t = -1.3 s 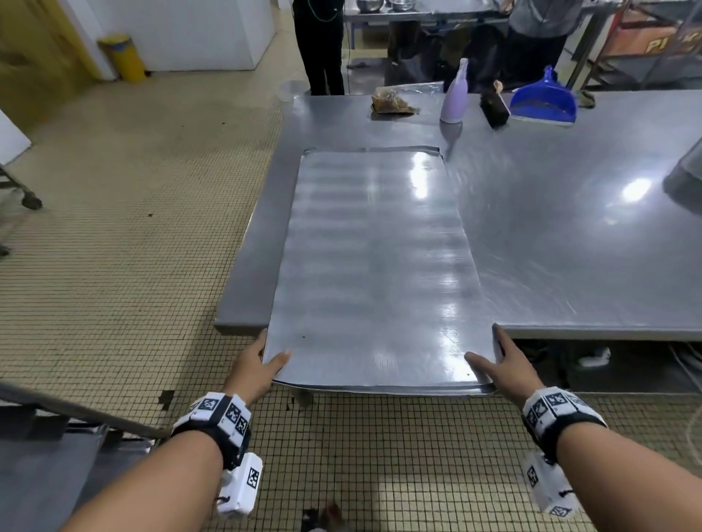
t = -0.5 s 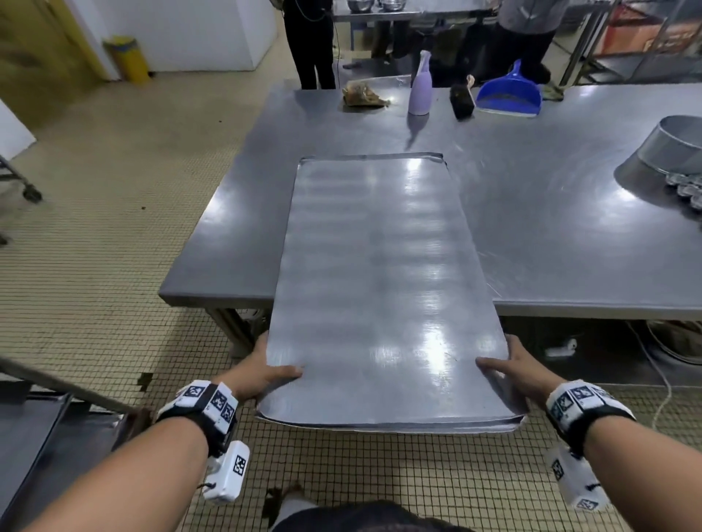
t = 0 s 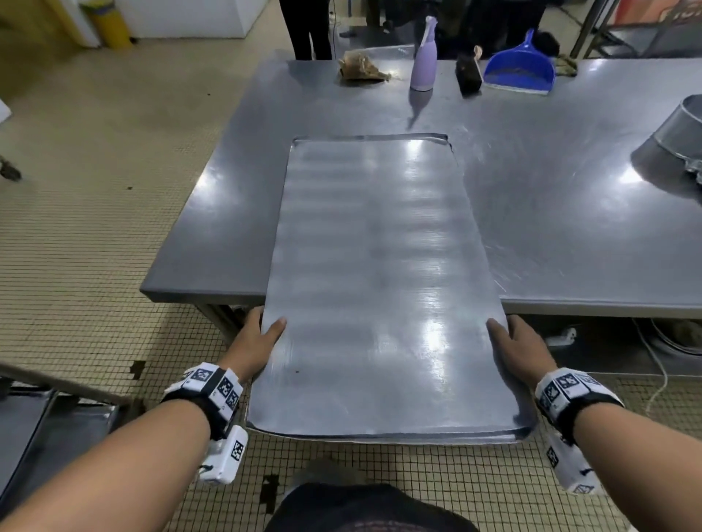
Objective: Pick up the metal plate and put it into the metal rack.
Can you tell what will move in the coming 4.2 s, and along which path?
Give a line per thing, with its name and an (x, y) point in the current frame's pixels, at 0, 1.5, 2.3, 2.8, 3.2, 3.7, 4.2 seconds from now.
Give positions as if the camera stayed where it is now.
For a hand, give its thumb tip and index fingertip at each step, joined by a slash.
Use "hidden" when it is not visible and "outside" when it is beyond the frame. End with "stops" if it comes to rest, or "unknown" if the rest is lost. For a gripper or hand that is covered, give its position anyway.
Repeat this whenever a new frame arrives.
flat metal baking tray: (380, 276) (182, 238) (64, 516) outside outside outside outside
left hand: (284, 318)/(276, 310) (80, 408)/(56, 435) outside outside outside outside outside
right hand: (489, 321)/(494, 330) (305, 175)/(312, 171) (175, 322)/(193, 311) (104, 354)/(145, 338) (51, 396)/(88, 369) outside/(45, 380) outside

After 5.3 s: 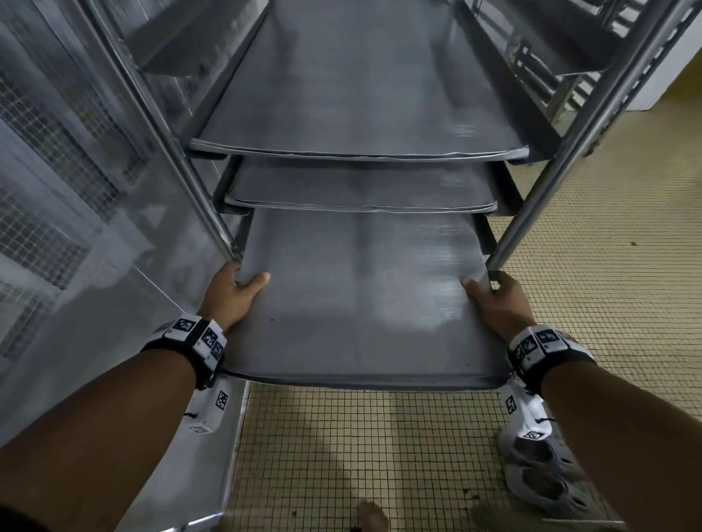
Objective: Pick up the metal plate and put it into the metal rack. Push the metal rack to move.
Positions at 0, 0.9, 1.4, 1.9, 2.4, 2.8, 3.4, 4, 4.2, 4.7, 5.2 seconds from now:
flat metal baking tray: (365, 274) (360, 287) (362, 276) (361, 249) (362, 241) (360, 233) (366, 220) stops
tall wheeled metal tray rack: (360, 143) (360, 143) (360, 143) (360, 143) (360, 143) (360, 143) (354, 80) outside outside outside outside
left hand: (269, 272)/(255, 271) (341, 391)/(338, 344) (339, 365)/(334, 331) (340, 307)/(332, 284) (343, 279)/(325, 261) (340, 252)/(323, 237) (228, 206)/(221, 243) outside outside outside outside
right hand: (463, 277)/(481, 278) (385, 393)/(396, 345) (389, 369)/(396, 336) (390, 308)/(398, 280) (388, 274)/(400, 252) (383, 247)/(395, 226) (504, 223)/(522, 231) outside outside outside outside

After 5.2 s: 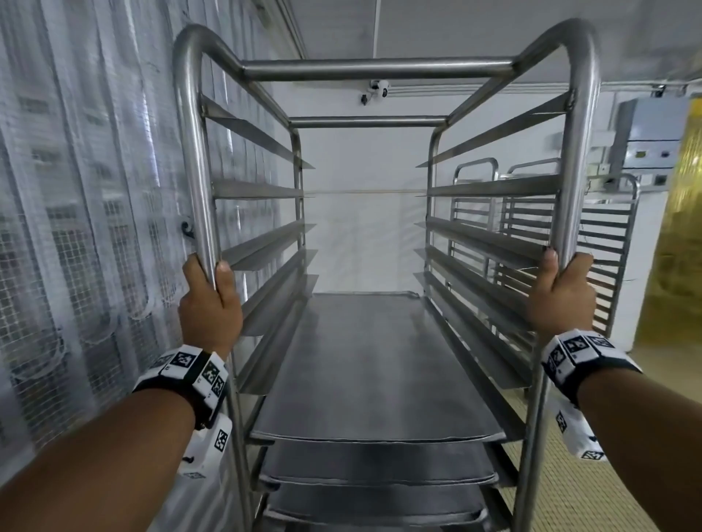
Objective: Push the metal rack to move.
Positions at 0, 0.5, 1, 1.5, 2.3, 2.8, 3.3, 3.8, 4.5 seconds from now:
tall wheeled metal tray rack: (375, 324) (376, 306) (378, 295) (379, 287) (365, 263) (357, 250) (343, 243) (339, 240) (344, 234)
left hand: (217, 267)/(198, 260) (235, 253)/(214, 248) (259, 247)/(236, 241) (273, 240)/(251, 232) (287, 229)/(271, 226) (290, 224)/(278, 223) (286, 221)/(278, 221) (286, 218)/(279, 218) (297, 215)/(290, 215)
right hand: (557, 254)/(567, 270) (521, 248)/(529, 259) (510, 240)/(519, 249) (497, 235)/(505, 244) (446, 224)/(453, 232) (424, 220)/(429, 227) (400, 217)/(405, 223) (390, 216)/(397, 221) (386, 214)/(391, 218)

